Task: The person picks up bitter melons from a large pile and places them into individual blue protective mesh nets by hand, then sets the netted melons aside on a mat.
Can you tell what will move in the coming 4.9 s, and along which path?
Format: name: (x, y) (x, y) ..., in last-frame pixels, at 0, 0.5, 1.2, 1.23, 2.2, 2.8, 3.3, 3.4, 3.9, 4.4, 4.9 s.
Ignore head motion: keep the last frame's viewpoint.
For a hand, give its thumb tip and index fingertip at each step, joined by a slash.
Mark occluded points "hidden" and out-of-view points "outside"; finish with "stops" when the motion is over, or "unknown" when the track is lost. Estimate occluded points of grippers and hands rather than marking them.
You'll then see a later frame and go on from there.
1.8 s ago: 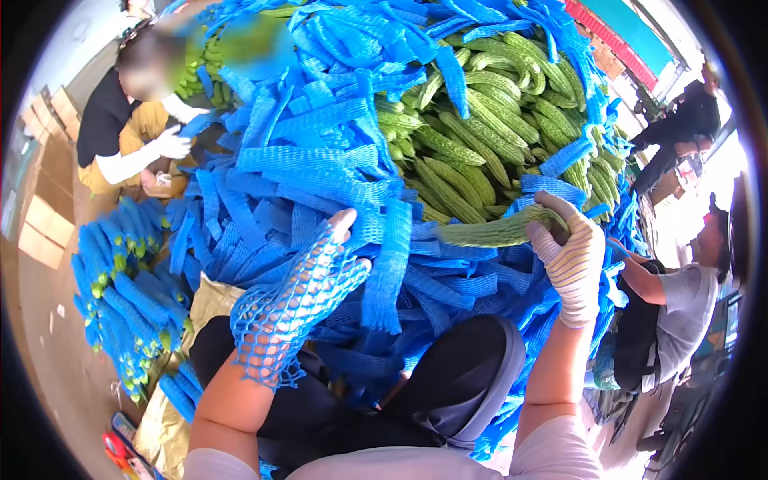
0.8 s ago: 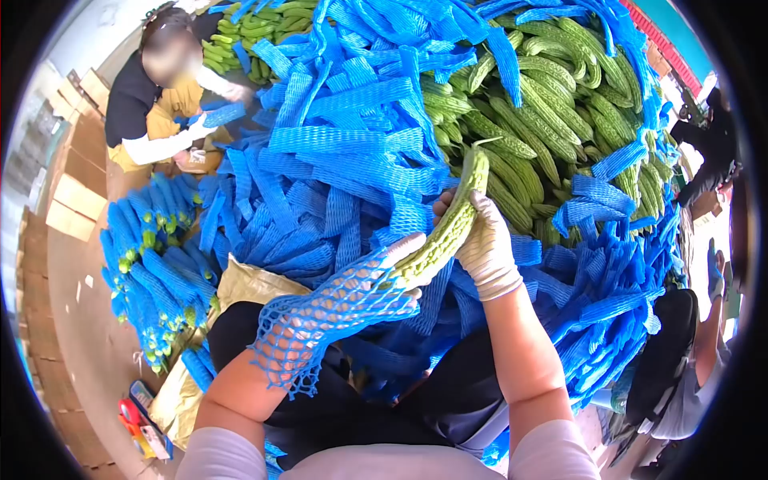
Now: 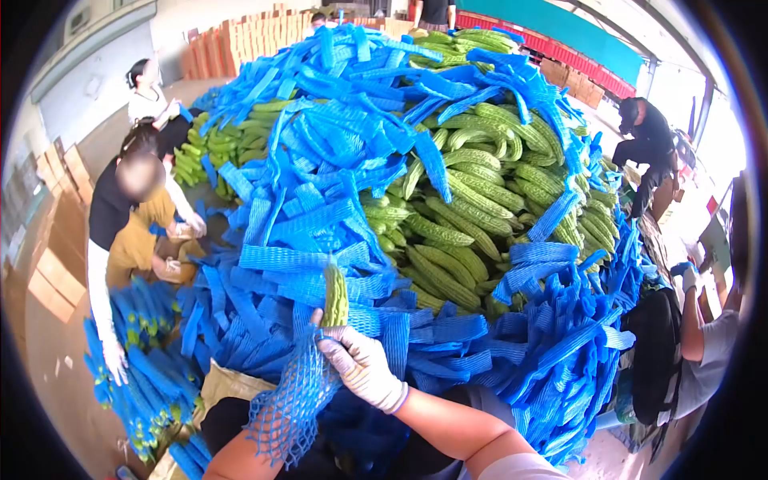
green bitter melon: (334, 314) (365, 352) (327, 353) (327, 353) (137, 424) (202, 460) hidden hidden hidden hidden hidden
blue foam mesh net: (294, 396) (368, 352) (340, 382) (341, 384) (139, 428) (203, 462) hidden hidden hidden hidden hidden
blue foam mesh net: hidden hidden hidden hidden hidden hidden (356, 334) (345, 332) (354, 325) (345, 326) (331, 339)
left hand: (313, 330)/(329, 308) (336, 395)/(349, 365) (319, 359)/(312, 347) (323, 362)/(316, 353) (125, 415)/(133, 408) (216, 468)/(200, 452) (214, 379)/(212, 357) (257, 374)/(258, 349) (338, 334)/(342, 326) (336, 334)/(340, 328) (326, 348)/(334, 345)
right hand: (324, 345)/(321, 339) (414, 285)/(409, 283) (346, 367)/(330, 353) (347, 366)/(329, 355) (358, 346)/(356, 335) (346, 367)/(344, 352) (365, 330)/(371, 323) (356, 330)/(359, 323) (351, 357)/(358, 336) (343, 348)/(351, 317) (344, 357)/(338, 331)

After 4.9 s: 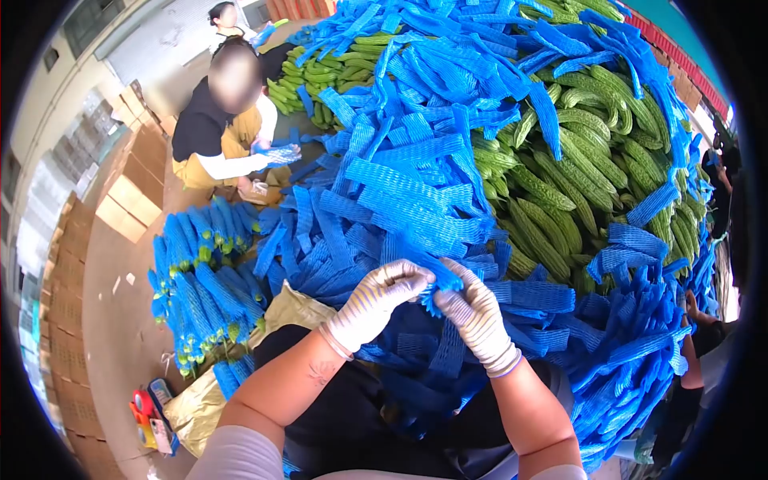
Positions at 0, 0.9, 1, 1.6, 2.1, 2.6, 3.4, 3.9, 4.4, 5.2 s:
green bitter melon: hidden hidden hidden hidden hidden (540, 238) (538, 253) (528, 272) (447, 223) (472, 266)
blue foam mesh net: (430, 274) (459, 263) (449, 267) (416, 279) (373, 295) (385, 305) (377, 301) (381, 329) (373, 306) (471, 269)
left hand: (422, 283)/(431, 281) (413, 286)/(417, 269) (404, 273)/(413, 254) (417, 285)/(435, 265) (430, 278)/(441, 267) (439, 317)/(444, 259) (442, 313)/(444, 256) (446, 312)/(471, 295) (415, 280)/(420, 256) (438, 337)/(440, 295)
right hand: (439, 296)/(438, 267) (422, 307)/(425, 298) (415, 310)/(420, 300) (390, 356)/(385, 349) (415, 357)/(406, 342) (551, 268)/(573, 258) (587, 308)/(602, 270) (595, 266)/(616, 212) (425, 291)/(428, 284) (492, 255)/(482, 246)

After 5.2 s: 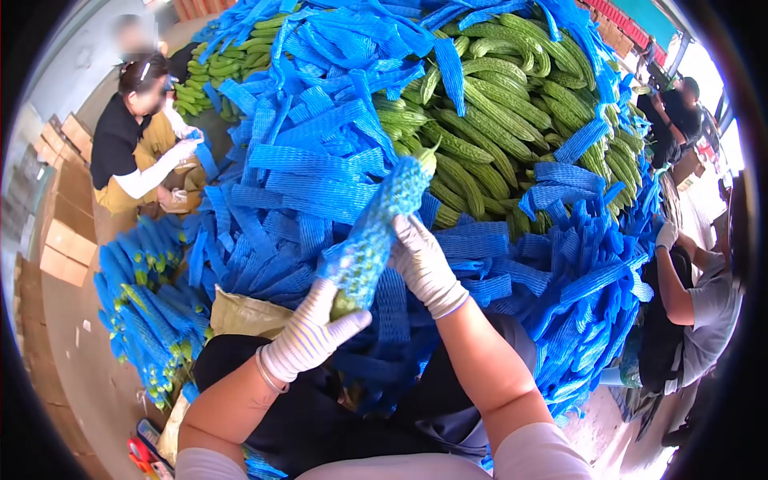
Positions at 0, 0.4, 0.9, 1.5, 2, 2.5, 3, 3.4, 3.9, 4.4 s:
green bitter melon: (382, 230) (336, 272) (141, 386) (234, 471) outside hidden hidden hidden hidden hidden
blue foam mesh net: (379, 234) (333, 276) (137, 389) (236, 473) outside hidden hidden hidden hidden hidden
blue foam mesh net: hidden hidden hidden hidden (374, 259) (390, 257) (381, 253) (372, 212) (365, 218) (355, 252)
left hand: (360, 312)/(353, 268) (330, 264)/(349, 246) (138, 382)/(146, 376) (244, 465)/(239, 472) (223, 437)/(210, 440) (323, 273)/(331, 251) (356, 270)/(355, 245) (325, 244)/(317, 216) (331, 243)/(330, 228) (338, 257)/(349, 234)
right hand: (401, 215)/(392, 208) (371, 256)/(350, 233) (377, 263)/(377, 241) (375, 267)/(376, 256) (368, 310)/(369, 273) (376, 307)/(386, 284) (373, 299)/(385, 282) (393, 215)/(386, 209) (380, 233)/(376, 219) (343, 289)/(338, 263)

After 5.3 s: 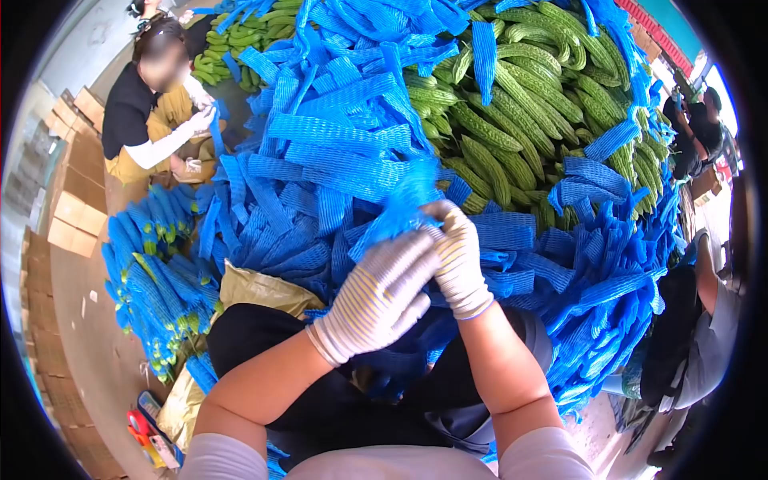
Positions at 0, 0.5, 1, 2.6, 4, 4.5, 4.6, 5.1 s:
green bitter melon: hidden hidden hidden (483, 169) (384, 213) (372, 215) (375, 219) (391, 248)
blue foam mesh net: (402, 206) (425, 212) (368, 232) (322, 260) (339, 272) (339, 273) (343, 275) (413, 230)
left hand: (419, 298)/(431, 257) (350, 229)/(364, 211) (348, 246)/(364, 222) (367, 183)/(368, 176) (381, 240)/(392, 221) (371, 231)/(381, 210) (372, 238)/(378, 216) (351, 283)/(362, 237)
right hand: (413, 229)/(411, 220) (375, 264)/(376, 254) (353, 312)/(346, 304) (491, 204)/(506, 184) (416, 220)/(425, 168) (385, 218)/(386, 221) (385, 207)/(387, 208) (452, 180)/(455, 179)

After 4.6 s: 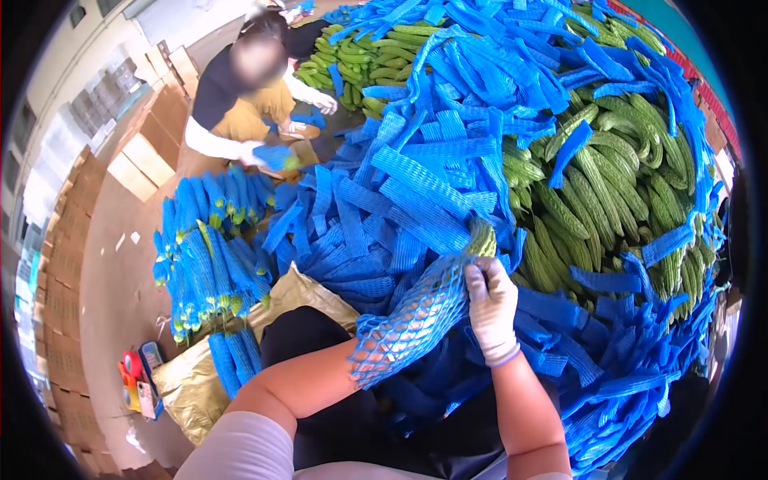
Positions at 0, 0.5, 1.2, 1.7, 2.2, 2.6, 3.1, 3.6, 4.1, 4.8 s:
green bitter melon: (456, 274) (463, 303) (464, 284) (443, 283) (441, 315) (446, 334) (140, 317) (215, 455) (227, 456) hidden
blue foam mesh net: (414, 314) (486, 292) (468, 315) (448, 309) (430, 338) (437, 347) (142, 321) (221, 462) (231, 461) hidden
left hand: (449, 289)/(458, 271) (433, 325)/(448, 289) (440, 285)/(438, 250) (390, 237)/(405, 233) (421, 271)/(461, 292) (447, 293)/(470, 299) (105, 278)/(127, 266) (218, 447)/(202, 443) (233, 462)/(218, 455) (186, 324)/(184, 303)
right hand: (472, 267)/(472, 268) (526, 255)/(529, 255) (483, 309)/(471, 274) (461, 337)/(458, 278) (470, 307)/(495, 262) (506, 289)/(511, 279) (498, 279)/(505, 250) (506, 271)/(511, 253) (517, 283)/(523, 264) (437, 335)/(448, 302)

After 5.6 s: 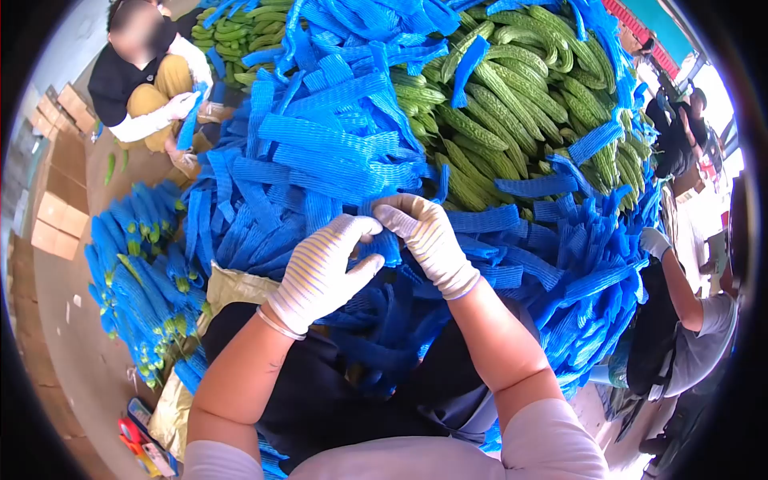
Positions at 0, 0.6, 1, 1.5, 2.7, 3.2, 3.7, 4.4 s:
blue foam mesh net: (384, 234) (361, 236) (353, 237) (385, 220) (317, 245) (333, 263) (323, 257) (329, 270)
left hand: (380, 265)/(375, 239) (351, 232)/(353, 228) (358, 243)/(356, 230) (349, 232)/(351, 223) (348, 219)/(360, 200) (366, 230)/(361, 214) (365, 247)/(376, 224) (366, 231)/(367, 209)
right hand: (380, 209)/(374, 209) (371, 233)/(365, 204) (366, 254)/(366, 245) (364, 255)/(368, 246) (375, 280)/(358, 279) (455, 210)/(464, 199) (443, 203)/(450, 178) (425, 214)/(438, 202)

